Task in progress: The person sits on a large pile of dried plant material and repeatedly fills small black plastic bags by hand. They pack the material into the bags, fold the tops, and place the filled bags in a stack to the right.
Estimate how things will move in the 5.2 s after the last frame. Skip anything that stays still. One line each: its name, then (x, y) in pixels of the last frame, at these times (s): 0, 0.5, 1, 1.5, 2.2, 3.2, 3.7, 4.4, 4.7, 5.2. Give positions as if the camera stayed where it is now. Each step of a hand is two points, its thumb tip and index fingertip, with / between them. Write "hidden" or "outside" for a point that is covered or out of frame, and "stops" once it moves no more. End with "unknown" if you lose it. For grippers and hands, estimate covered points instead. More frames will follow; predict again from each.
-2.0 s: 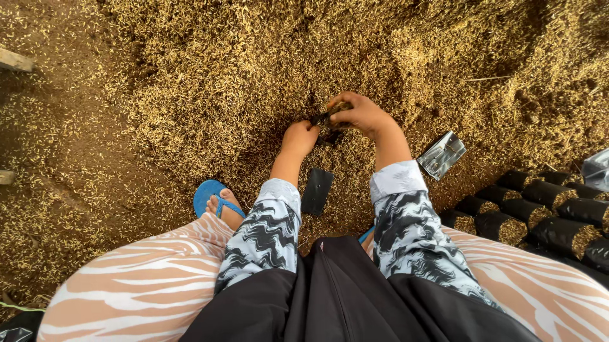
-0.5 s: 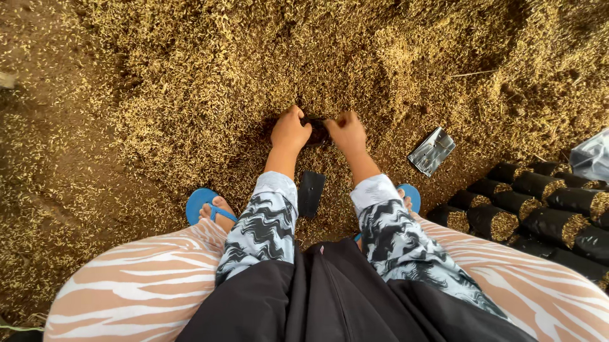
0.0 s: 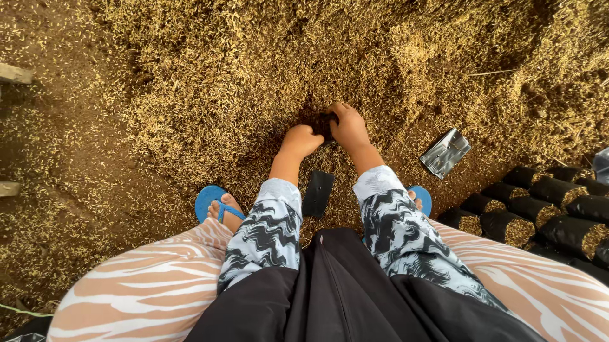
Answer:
left hand: (318, 139)/(312, 142) (319, 115)/(316, 116) (316, 115)/(315, 117) (320, 120)/(306, 118) (329, 139)/(317, 152) (318, 132)/(309, 136) (318, 133)/(310, 137) (319, 136)/(311, 140) (317, 135)/(312, 138) (315, 134)/(314, 137)
right hand: (332, 120)/(329, 110) (330, 141)/(325, 126) (330, 143)/(323, 130) (345, 139)/(346, 104) (335, 124)/(333, 113) (327, 84)/(324, 62) (347, 103)/(323, 86) (339, 123)/(337, 113) (336, 123)/(322, 112) (332, 149)/(318, 122)

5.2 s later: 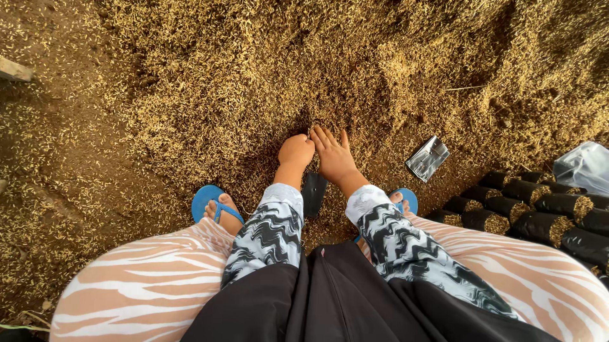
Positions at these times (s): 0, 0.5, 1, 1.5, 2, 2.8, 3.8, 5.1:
left hand: (308, 141)/(307, 145) (312, 139)/(304, 149) (315, 140)/(309, 150) (309, 133)/(300, 137) (309, 134)/(300, 133) (305, 132)/(302, 132) (313, 124)/(307, 122) (313, 135)/(298, 122)
right hand: (325, 156)/(313, 130) (330, 137)/(316, 128) (333, 141)/(317, 135) (332, 151)/(336, 123) (335, 129)/(335, 121) (319, 158)/(315, 131) (321, 124)/(327, 120) (334, 139)/(343, 126)

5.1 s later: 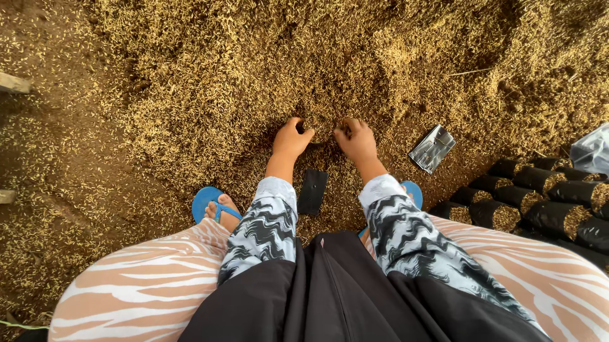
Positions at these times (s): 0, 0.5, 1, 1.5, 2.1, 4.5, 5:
small black plastic bag: (321, 131) (321, 131) (312, 130) (311, 139) (316, 133) outside outside
left hand: (312, 131)/(297, 118) (307, 130)/(297, 129) (305, 129)/(299, 130) (304, 130)/(300, 132) (308, 121)/(307, 122) outside outside
right hand: (334, 134)/(344, 119) (341, 137)/(342, 128) (323, 129)/(320, 110) (309, 157)/(314, 126) (308, 151)/(322, 120) outside (502, 280)/(517, 266)

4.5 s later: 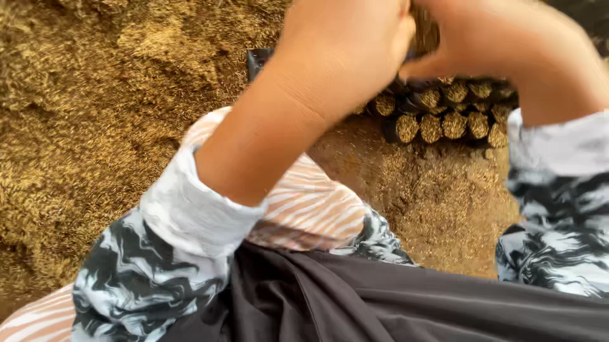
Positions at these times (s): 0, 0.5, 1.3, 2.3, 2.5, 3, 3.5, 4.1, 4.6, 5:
small black plastic bag: (424, 33) (477, 114) (451, 115) hidden hidden hidden hidden hidden hidden hidden
small black plastic bag: (234, 177) (234, 177) (234, 177) (234, 177) (234, 177) (247, 159) (199, 119) (185, 117) (192, 100) (181, 102)
flat black plastic bag: hidden hidden hidden hidden hidden hidden hidden (148, 151) (165, 146) (177, 188)
left hand: (420, 36)/(409, 28) (464, 112)/(456, 97) (438, 101)/(429, 87) (206, 80)/(201, 85) (205, 125)/(204, 128) (223, 158)/(220, 155) (181, 117)/(185, 121) (161, 116)/(170, 120) (174, 124)/(181, 128) (164, 112)/(163, 114)
right hand: (419, 83)/(418, 24) (414, 166)/(422, 147) (401, 168)/(394, 150) unknown

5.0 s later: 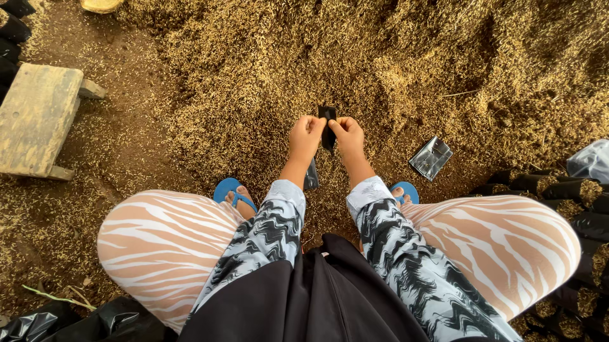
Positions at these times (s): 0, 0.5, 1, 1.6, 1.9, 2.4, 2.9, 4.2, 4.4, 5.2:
small black plastic bag: (327, 126) (330, 124) (328, 123) (334, 110) (334, 118) (330, 121) (335, 129) (325, 113) (325, 119) (329, 115)
left hand: (321, 124)/(316, 126) (321, 112)/(323, 122) (316, 114)/(316, 118) (316, 115)/(314, 117) (322, 125)/(319, 109) (316, 122)/(313, 115) (324, 111)/(316, 108) (303, 117)/(302, 120) (305, 119)/(303, 121) (312, 117)/(310, 116)
right hand: (332, 122)/(334, 124) (334, 121)/(336, 114) (338, 119)/(341, 115) (349, 122)/(349, 113) (348, 119)/(348, 110) (342, 128)/(350, 112) (348, 126)/(346, 113) (348, 108)/(356, 103) (344, 119)/(347, 113) (337, 100)/(337, 113)

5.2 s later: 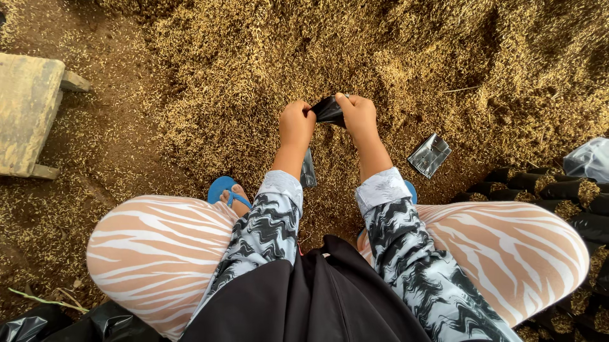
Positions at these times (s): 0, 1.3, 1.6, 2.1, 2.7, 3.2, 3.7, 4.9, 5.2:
small black plastic bag: (328, 111) (324, 117) (332, 116) (333, 114) (307, 98) (313, 95) (313, 98) (323, 136) (322, 136)
flat black plastic bag: (307, 169) (307, 169) (307, 169) (307, 169) (299, 164) (302, 183) stops
left hand: (310, 112)/(308, 111) (310, 103)/(308, 105) (315, 107)/(312, 108) (333, 123)/(326, 107) (296, 94)/(292, 96) (302, 91)/(298, 94) (306, 94)/(301, 97) (315, 131)/(311, 129) (313, 131)/(309, 130)
right hand: (337, 94)/(337, 108) (313, 134)/(320, 132) (352, 103)/(340, 105) (357, 91)/(320, 102) (299, 162)/(313, 158) (313, 177)/(307, 172) (340, 167)/(337, 172) (334, 50)/(342, 34) (296, 28)/(313, 0)

